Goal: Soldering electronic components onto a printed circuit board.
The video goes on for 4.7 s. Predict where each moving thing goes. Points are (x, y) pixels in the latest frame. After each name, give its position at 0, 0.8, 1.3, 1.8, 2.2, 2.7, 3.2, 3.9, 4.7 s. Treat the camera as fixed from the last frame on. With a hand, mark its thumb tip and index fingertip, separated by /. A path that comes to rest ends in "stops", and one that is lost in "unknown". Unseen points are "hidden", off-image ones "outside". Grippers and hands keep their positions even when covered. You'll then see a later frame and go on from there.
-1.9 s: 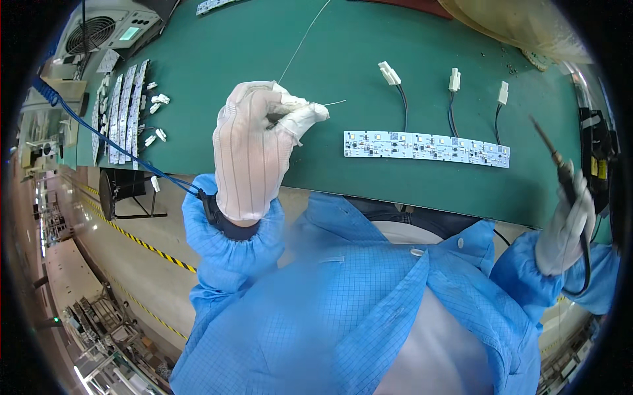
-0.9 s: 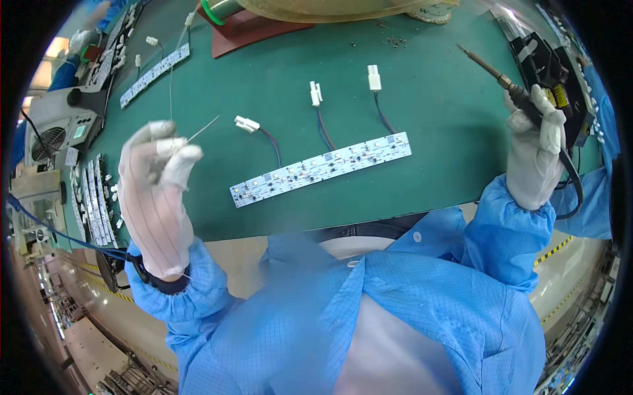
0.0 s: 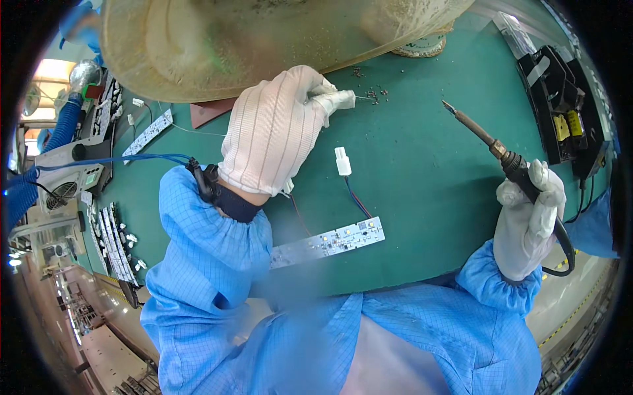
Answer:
thin solder wire: (334, 96) (337, 93) (343, 96) (340, 99) (343, 104) (346, 111) (317, 119) (319, 122) (347, 109)
tiny electronic component: hidden hidden hidden (375, 103) (378, 106) (379, 115) (355, 133) stops
left hand: (333, 113)/(331, 102) (337, 115)/(335, 103) (350, 119)/(334, 105) (351, 120)/(330, 106) (348, 117)/(326, 103) (351, 128)/(327, 113) (318, 134)/(301, 123) (320, 140)/(301, 125) (344, 122)/(330, 106)
right hand: (554, 199)/(533, 167) (556, 207)/(529, 167) (556, 209)/(532, 171) (558, 208)/(534, 171) (555, 213)/(535, 172) (557, 206)/(535, 167) (547, 213)/(539, 185) (551, 207)/(537, 197) (552, 217)/(532, 182)

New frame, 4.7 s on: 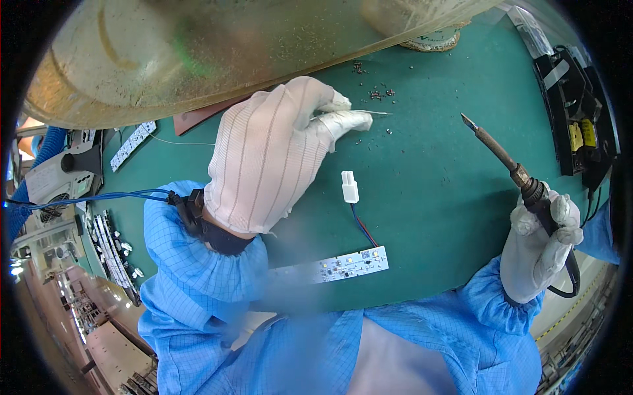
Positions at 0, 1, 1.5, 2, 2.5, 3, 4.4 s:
soldering iron: (531, 190) (529, 190) (531, 191) (531, 190) (531, 191) (517, 190) (475, 178)
thin solder wire: (349, 111) (348, 122) (348, 124) (349, 121) (349, 117) (348, 116) (350, 121)
left hand: (345, 126)/(330, 107) (349, 135)/(331, 117) (343, 134)/(327, 116) (346, 136)/(328, 114) (347, 132)/(329, 112) (353, 136)/(330, 121) (347, 138)/(330, 120)
right hand: (564, 243)/(548, 202) (562, 246)/(550, 223) (562, 244)/(549, 232) (564, 245)/(550, 205) (562, 245)/(550, 222) (561, 237)/(534, 203) (507, 225)/(492, 190)

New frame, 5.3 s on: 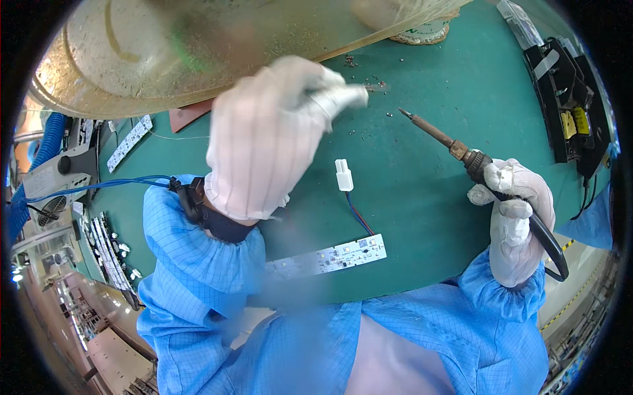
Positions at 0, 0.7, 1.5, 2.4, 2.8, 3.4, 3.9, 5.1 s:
soldering iron: (475, 163) (485, 160) (486, 160) (488, 162) (485, 160) (487, 161) (485, 160) (499, 156)
thin solder wire: (344, 87) (345, 105) (345, 104) (356, 113) (347, 112) (350, 110) (346, 100) (355, 113)
tiny electronic component: (390, 115) (390, 115) (390, 115) (392, 116) (389, 116) (392, 113) (390, 105) (403, 123)
left hand: (343, 106)/(328, 92) (342, 122)/(324, 101) (342, 120)/(325, 100) (355, 130)/(337, 110) (351, 128)/(327, 113) (349, 123)/(333, 105) (354, 119)/(324, 102) (358, 130)/(342, 108)
right hand: (516, 219)/(492, 174) (526, 211)/(499, 168) (533, 210)/(504, 169) (530, 211)/(504, 171) (527, 219)/(504, 174) (534, 212)/(504, 173) (531, 208)/(500, 163) (545, 200)/(512, 153)

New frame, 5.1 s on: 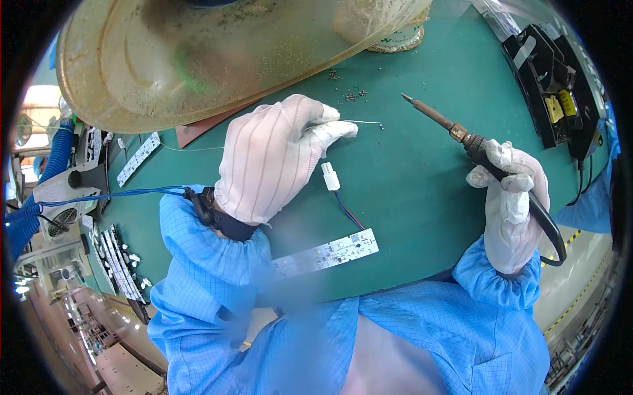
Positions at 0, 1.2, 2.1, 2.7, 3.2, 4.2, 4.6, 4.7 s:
soldering iron: (475, 146) (472, 149) (464, 155) (464, 157) (464, 157) (472, 162) (480, 169) (479, 168)
thin solder wire: (338, 121) (340, 113) (335, 125) (327, 133) (329, 150) (338, 146) stops
tiny electronic component: (381, 126) (388, 121) (388, 121) (369, 132) (372, 135) stops
left hand: (342, 137)/(326, 119) (341, 125)/(325, 111) (335, 139)/(324, 126) (327, 147)/(309, 133) (331, 162)/(311, 151) (337, 163)/(319, 151) (334, 159)/(313, 148) (334, 162)/(313, 151)
right hand: (523, 180)/(491, 142) (522, 180)/(489, 145) (505, 176)/(479, 151) (510, 186)/(483, 156) (514, 187)/(486, 157) (529, 201)/(490, 171) (531, 208)/(495, 176) (528, 207)/(497, 176)

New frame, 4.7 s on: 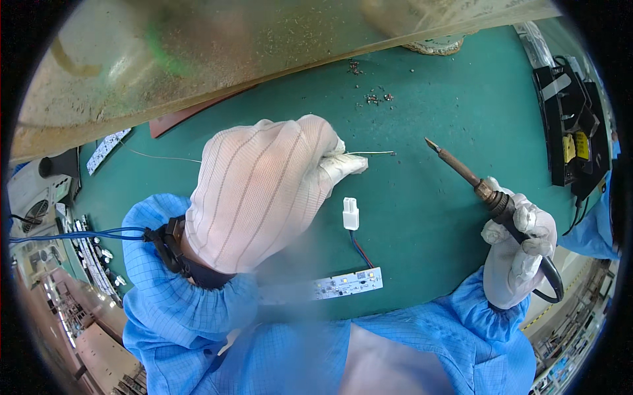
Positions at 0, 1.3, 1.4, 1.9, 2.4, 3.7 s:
soldering iron: (497, 203) (502, 191) (500, 191) (508, 196) (505, 198) (509, 213)
thin solder wire: (345, 153) (346, 168) (345, 171) (340, 170) (331, 159) (278, 286)
tiny electronic component: (394, 154) (397, 196) stops
left hand: (343, 172)/(321, 157) (341, 185)/(326, 165) (342, 188)/(327, 169) (335, 189)/(320, 167) (320, 174)/(307, 161) (308, 293)/(286, 283)
right hand: (537, 254)/(514, 216) (549, 236)/(519, 187) (547, 236)/(519, 186) (549, 241)/(523, 180) (548, 248)/(523, 183) (536, 262)/(521, 208)

